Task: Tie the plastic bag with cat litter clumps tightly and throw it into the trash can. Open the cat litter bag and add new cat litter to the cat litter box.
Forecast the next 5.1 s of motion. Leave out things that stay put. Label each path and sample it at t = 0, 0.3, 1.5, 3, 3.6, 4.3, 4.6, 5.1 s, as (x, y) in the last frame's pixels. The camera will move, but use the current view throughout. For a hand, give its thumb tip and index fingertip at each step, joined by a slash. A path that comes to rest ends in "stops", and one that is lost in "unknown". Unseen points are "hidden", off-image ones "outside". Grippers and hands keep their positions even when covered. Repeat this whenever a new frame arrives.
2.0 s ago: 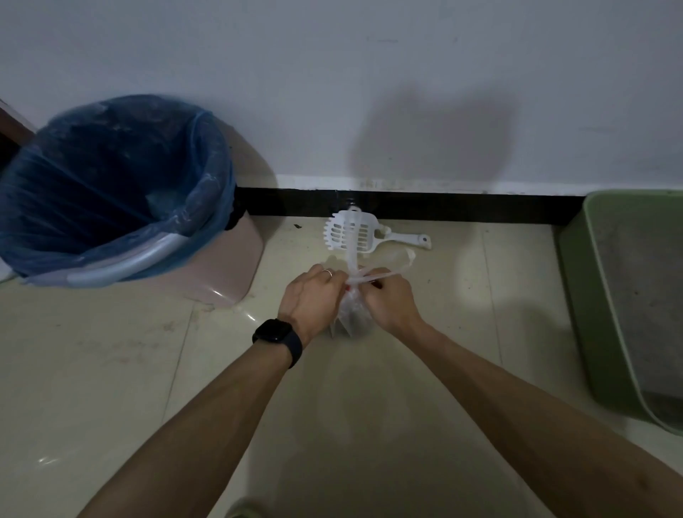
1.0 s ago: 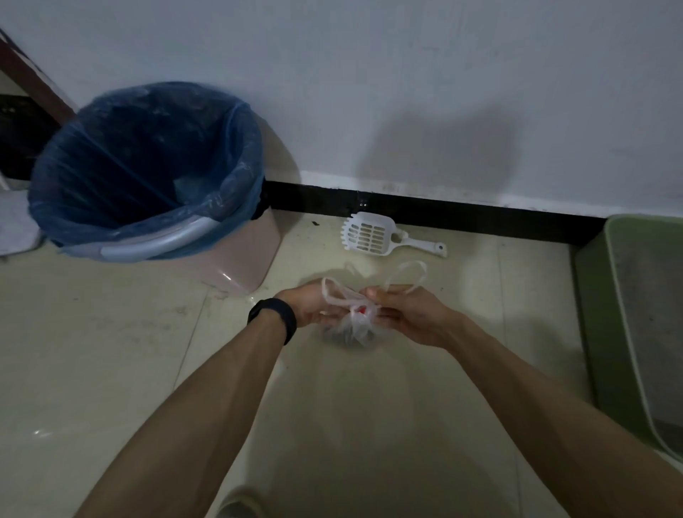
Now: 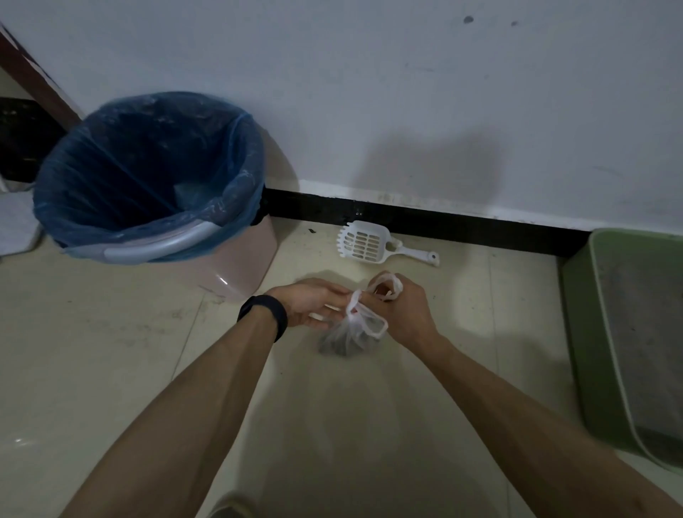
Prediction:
small translucent plastic bag of litter clumps: (350, 334) (351, 331) (347, 331) (122, 63) (178, 198) (189, 192) stops
left hand: (355, 302)/(361, 298) (359, 294)/(366, 292) (320, 295)/(318, 294) outside (159, 169)/(163, 163) (168, 153)/(166, 131) (324, 142)/(325, 108) (478, 223)/(478, 197)
right hand: (363, 295)/(369, 295) (368, 289)/(366, 291) (375, 307)/(381, 318) (216, 140)/(226, 97) (185, 178)/(204, 151) (203, 161)/(217, 151) (360, 135)/(351, 113) (554, 213)/(541, 191)

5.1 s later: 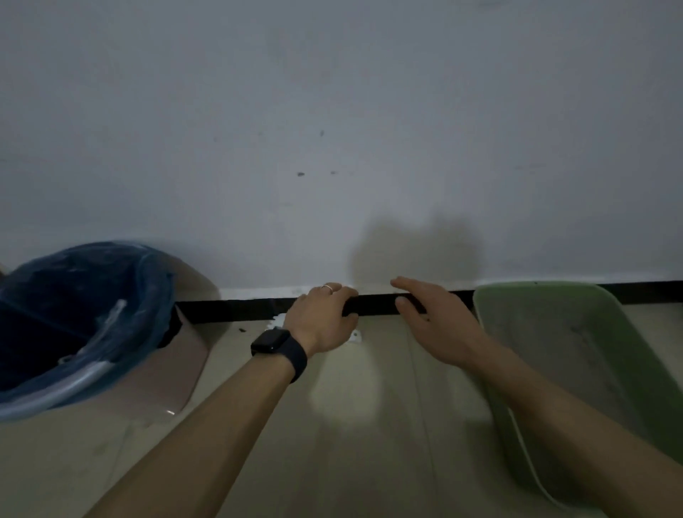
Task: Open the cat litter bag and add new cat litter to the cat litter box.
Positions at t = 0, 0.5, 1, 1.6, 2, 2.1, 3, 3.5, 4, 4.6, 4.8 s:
left hand: (354, 311)/(356, 288) (364, 379)/(363, 359) (463, 405)/(452, 380) unknown
right hand: (398, 298)/(392, 280) (431, 381)/(425, 362) (615, 446)/(594, 425) unknown

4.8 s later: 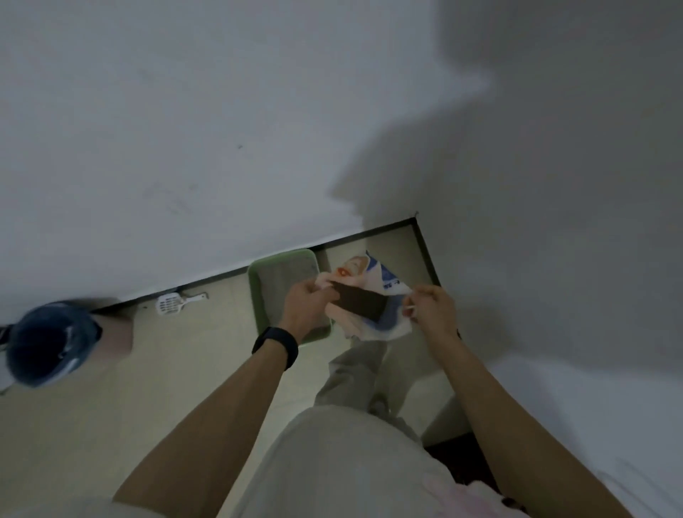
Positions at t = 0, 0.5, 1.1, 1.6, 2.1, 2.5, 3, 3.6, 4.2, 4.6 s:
orange and blue cat litter bag: (365, 298) (308, 366) (274, 364) (268, 361) (276, 406) (249, 400) (254, 381) (284, 392) (252, 362) (285, 366)
left hand: (335, 296)/(336, 293) (281, 378)/(276, 372) (220, 430)/(216, 421) (195, 443)/(200, 432) (191, 459)/(182, 463) (167, 466)/(170, 461) (188, 432)/(203, 384) (241, 429)/(251, 424) (184, 395)/(198, 393) (207, 361)/(221, 364)
right hand: (409, 304)/(408, 295) (294, 367)/(296, 376) (207, 432)/(205, 425) (198, 434)/(196, 430) (239, 459)/(263, 415) (187, 491)/(237, 446) (214, 440)/(225, 426) (273, 465)/(299, 430) (276, 414)/(297, 399) (275, 421)/(285, 415)

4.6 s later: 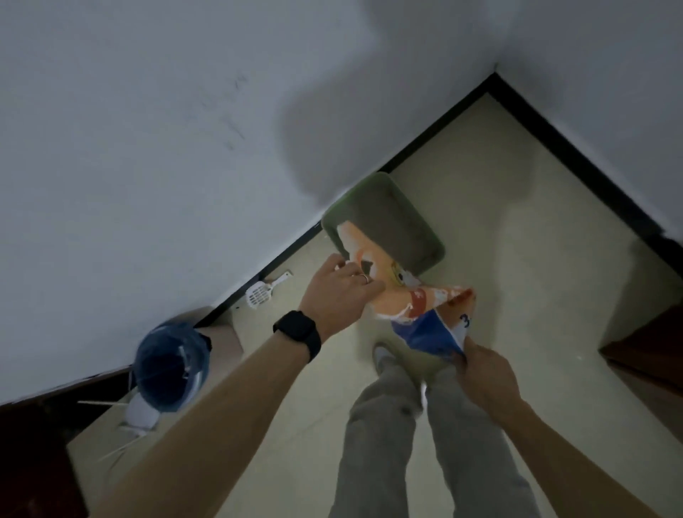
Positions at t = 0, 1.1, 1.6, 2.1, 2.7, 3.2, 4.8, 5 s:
orange and blue cat litter bag: (414, 302) (424, 296) (423, 290) (423, 279) (416, 268) (403, 264) (415, 266) (415, 274)
left hand: (351, 300)/(368, 298) (372, 254)/(384, 250) (366, 255)/(382, 250) (374, 239)/(391, 233) (361, 232)/(379, 225) (344, 230)/(361, 224) (363, 232)/(381, 226) (379, 257)/(387, 253)
right hand: (454, 352)/(460, 343) (454, 340)/(459, 342) (450, 338)/(456, 339) (445, 330)/(451, 332) (443, 311)/(450, 313) (439, 303)/(445, 304) (460, 316)/(462, 320) (456, 325)/(458, 328)

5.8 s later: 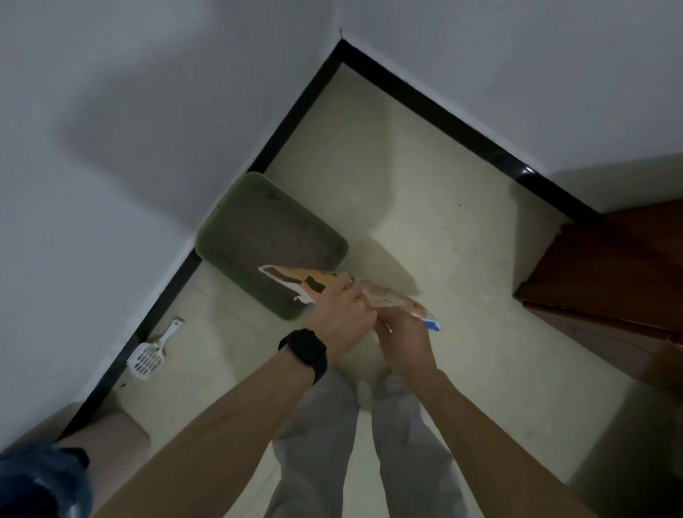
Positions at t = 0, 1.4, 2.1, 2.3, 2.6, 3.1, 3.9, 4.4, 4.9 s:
orange and blue cat litter bag: (365, 296) (372, 293) (413, 255) (417, 213) (382, 146) (348, 107) (338, 107) (338, 93) (338, 93)
left hand: (356, 309)/(355, 307) (408, 311)/(410, 298) (366, 262)/(378, 243) (382, 159)/(387, 160) (341, 76)/(346, 80) (308, 44)/(315, 53) (273, 45)/(278, 43) (294, 42)/(279, 29) (174, 303)/(146, 273)
right hand: (377, 318)/(373, 322) (417, 341)/(436, 294) (516, 248)/(510, 235) (515, 148)/(498, 154) (462, 37)/(440, 43) outside outside outside (287, 199)/(266, 192)

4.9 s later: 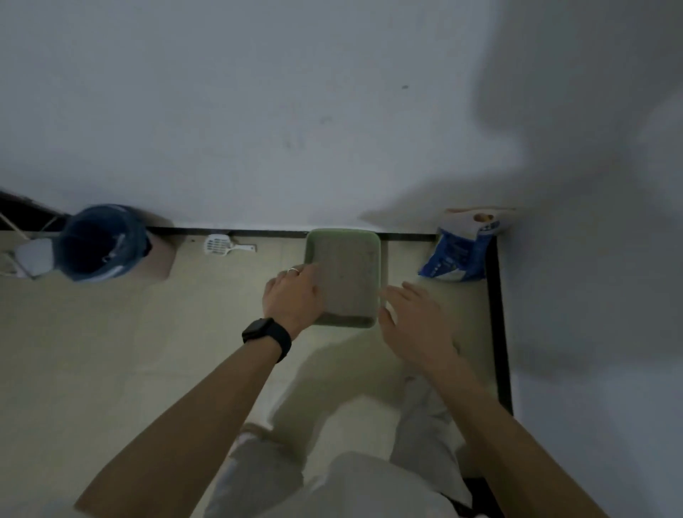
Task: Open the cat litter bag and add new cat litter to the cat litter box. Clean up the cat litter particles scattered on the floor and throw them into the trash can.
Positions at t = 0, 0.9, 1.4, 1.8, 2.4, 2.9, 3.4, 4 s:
white slotted litter scoop: (225, 246) (225, 246) (225, 246) (225, 246) (225, 246) (211, 245) (199, 246) (199, 246)
left hand: (316, 285)/(316, 263) (117, 310)/(129, 283) (176, 280)/(187, 263) (206, 284)/(217, 273) (246, 276)/(249, 262) (225, 252)/(238, 245) (230, 258)/(234, 249) (253, 262)/(255, 247)
right hand: (383, 306)/(380, 293) (173, 342)/(188, 322) (213, 316)/(228, 304) (229, 311)/(243, 303) (269, 290)/(285, 285) (269, 274)/(284, 266) (271, 263)/(289, 255) (268, 253)/(278, 242)

